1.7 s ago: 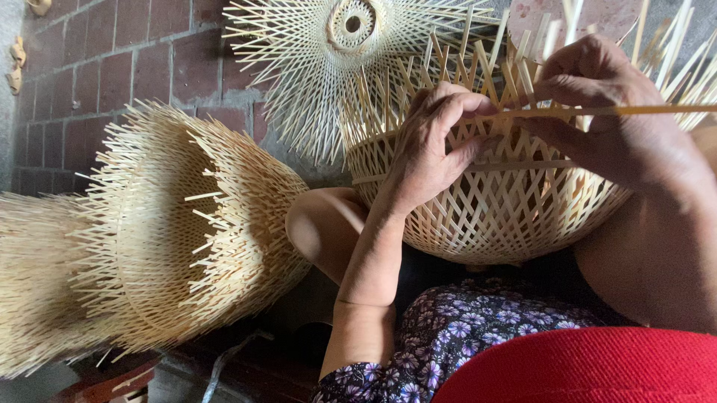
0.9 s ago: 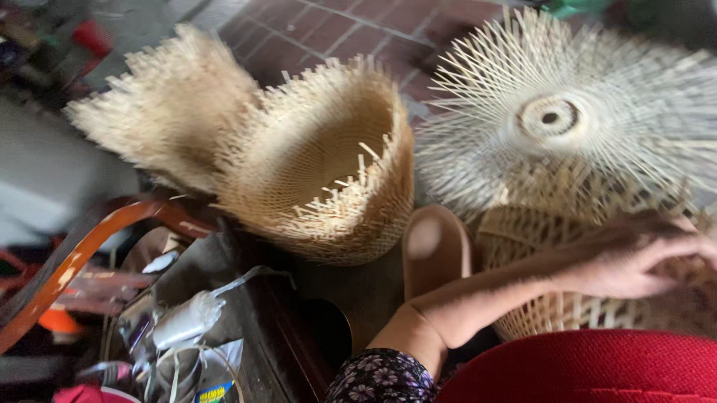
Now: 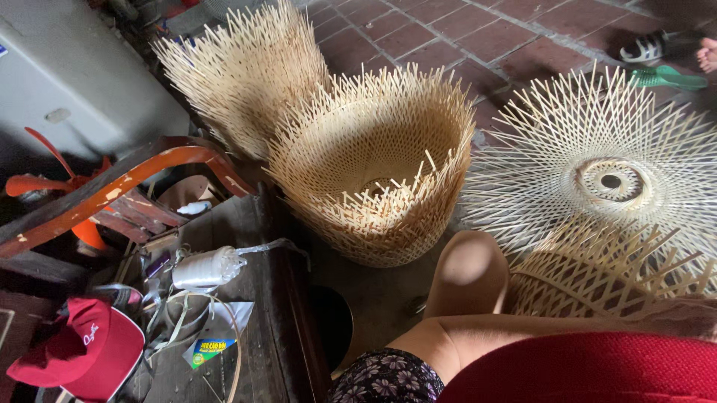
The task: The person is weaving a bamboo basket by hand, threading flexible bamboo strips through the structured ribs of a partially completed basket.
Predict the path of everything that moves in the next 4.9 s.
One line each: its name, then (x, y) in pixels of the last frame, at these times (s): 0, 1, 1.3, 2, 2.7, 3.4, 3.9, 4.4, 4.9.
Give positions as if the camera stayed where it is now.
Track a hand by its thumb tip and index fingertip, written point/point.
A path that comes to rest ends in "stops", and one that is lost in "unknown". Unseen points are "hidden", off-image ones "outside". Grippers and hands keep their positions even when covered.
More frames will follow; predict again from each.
partly woven bamboo basket: (611, 274) (695, 362) (703, 388) outside (713, 399) (706, 392) outside outside (671, 385)
left hand: (714, 339)/outside outside outside outside outside outside (706, 385)/outside (704, 372)/outside (641, 326)/(654, 242)
right hand: (633, 302)/(642, 292) outside outside outside outside outside outside outside outside

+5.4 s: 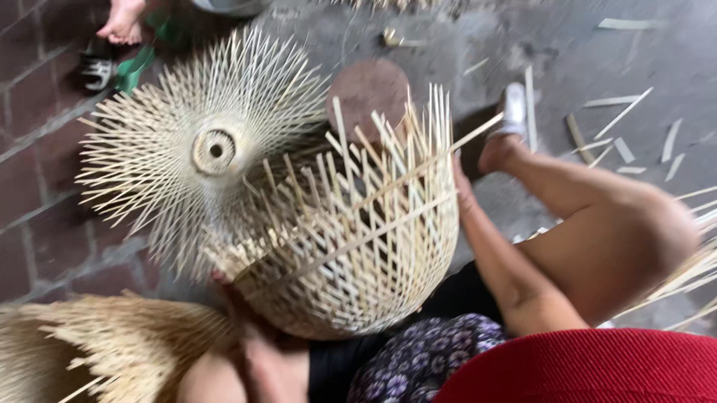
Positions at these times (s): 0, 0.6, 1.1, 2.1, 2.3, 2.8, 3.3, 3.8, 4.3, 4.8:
partly woven bamboo basket: (347, 229) (343, 219) (355, 198) (387, 202) (392, 204) (358, 234) (346, 244) (365, 233) (364, 237) (358, 242)
long thin bamboo weaving strip: (409, 174) (409, 174) (409, 174) (357, 195) (358, 195) (352, 190) (361, 184) (393, 192) (402, 171) (394, 175)
left hand: (268, 260)/(207, 240) (273, 230)/(231, 214) (240, 236)/(207, 232) (329, 238)/(291, 212) (326, 229)/(305, 211) (362, 263)/(343, 268) (338, 243)/(309, 226) (338, 223)/(313, 225) (365, 218)/(342, 204) (359, 230)/(334, 206)
right hand: (457, 148)/(426, 146) (453, 128)/(436, 135) (474, 105)/(454, 115) (488, 111)/(482, 110) (489, 137)/(487, 135) (395, 262)/(393, 264) (420, 230)/(425, 231) (415, 210)/(407, 200) (374, 226)/(384, 204) (382, 221)/(379, 209)

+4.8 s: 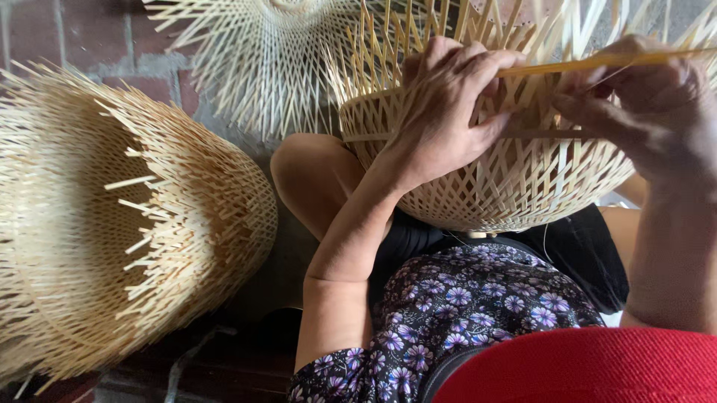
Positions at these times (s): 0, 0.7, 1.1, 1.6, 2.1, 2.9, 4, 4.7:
long thin bamboo weaving strip: (599, 63) (613, 107) (611, 129) (603, 99) (609, 129) (591, 68) (603, 77) (607, 49)
left hand: (508, 117)/(511, 68) (520, 107)/(515, 88) (510, 121)/(510, 91) (520, 111)/(496, 51) (507, 114)/(508, 90) (493, 98)/(485, 84) (518, 110)/(514, 77) (515, 96)/(503, 45)
right hand: (559, 112)/(571, 92) (551, 111)/(576, 102) (519, 106)/(553, 92) (525, 106)/(535, 89) (507, 130)/(530, 98) (531, 98)/(537, 92) (566, 76)/(573, 88) (542, 95)/(563, 68)

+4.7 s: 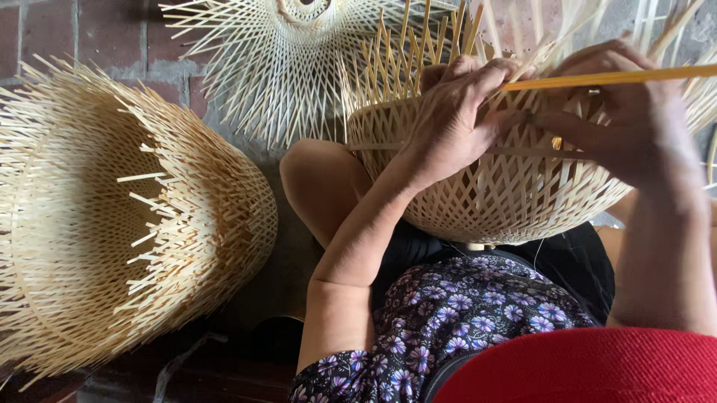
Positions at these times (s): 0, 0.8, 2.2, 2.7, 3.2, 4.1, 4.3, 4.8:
partly woven bamboo basket: (510, 143) (490, 143) (499, 142) (502, 139) (502, 142) (500, 146) (500, 147) (508, 148)
long thin bamboo weaving strip: (605, 78) (592, 57) (591, 72) (580, 68) (573, 79) (540, 96) (538, 97) (541, 104)
left hand: (519, 116)/(512, 68) (526, 127)/(507, 73) (490, 89)/(486, 81) (491, 94)/(485, 82) (500, 77)/(489, 72) (492, 68)/(477, 74) (462, 90)/(440, 49) (498, 215)/(497, 145)
right hand: (543, 117)/(564, 93) (537, 112)/(556, 81) (509, 103)/(528, 70) (651, 63)/(655, 37) (631, 109)/(643, 94) (570, 99)/(581, 97) (573, 99)/(580, 97) (578, 99)/(583, 99)

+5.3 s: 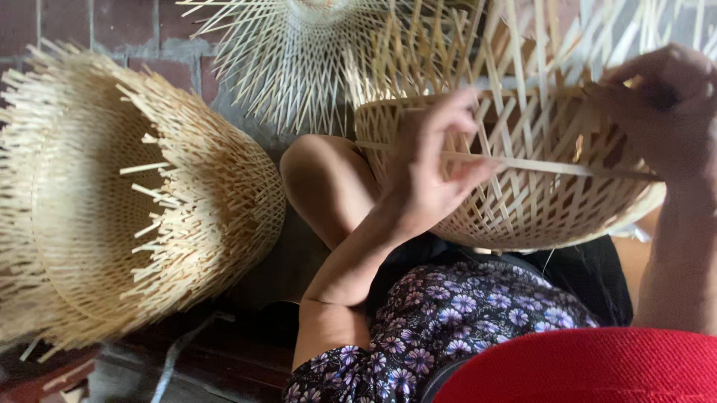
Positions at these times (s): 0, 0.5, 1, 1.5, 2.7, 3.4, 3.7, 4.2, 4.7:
long thin bamboo weaving strip: (555, 92) (574, 79) (570, 81) (586, 68) (577, 72) (578, 79) (574, 81) (574, 84) (619, 83)
left hand: (500, 160)/(468, 103) (504, 68)/(492, 59) (478, 53)/(470, 44) (500, 25)/(484, 29) (517, 34)/(487, 21) (518, 59)/(509, 34) (525, 50)/(502, 50) (540, 65)/(528, 52) (554, 148)/(558, 75)
right hand: (597, 91)/(614, 90) (631, 82)/(645, 83) (619, 81)/(640, 82) (646, 75)/(657, 74) (628, 80)/(647, 80) (618, 79)/(636, 80) (612, 80)/(629, 80) (605, 81)/(618, 79) (626, 99)/(648, 92)

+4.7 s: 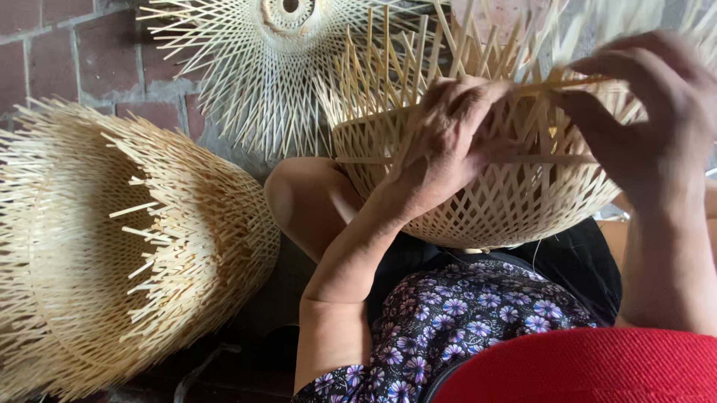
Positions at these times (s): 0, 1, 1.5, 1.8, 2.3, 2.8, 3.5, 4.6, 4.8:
partly woven bamboo basket: (493, 146) (510, 140) (513, 140) (502, 146) (506, 145) (511, 146) (505, 144) (501, 147) (498, 143)
long thin bamboo weaving strip: (566, 84) (628, 68) (605, 102) (599, 98) (618, 111) (632, 163) (610, 74) (615, 96) (603, 80)
left hand: (517, 149)/(507, 82) (524, 122)/(534, 64) (539, 122)/(544, 85) (534, 126)/(540, 93) (535, 130)/(536, 103) (533, 137)/(532, 115) (507, 114)/(512, 36) (514, 117)/(527, 82) (521, 119)/(523, 74)
right hand: (577, 97)/(594, 88) (585, 161)/(603, 162) (593, 136)/(597, 124) (578, 129)/(587, 111) (581, 130)/(586, 106) (529, 126)/(528, 86) (550, 129)/(555, 119) (545, 95)/(556, 57) (549, 86)/(565, 66)

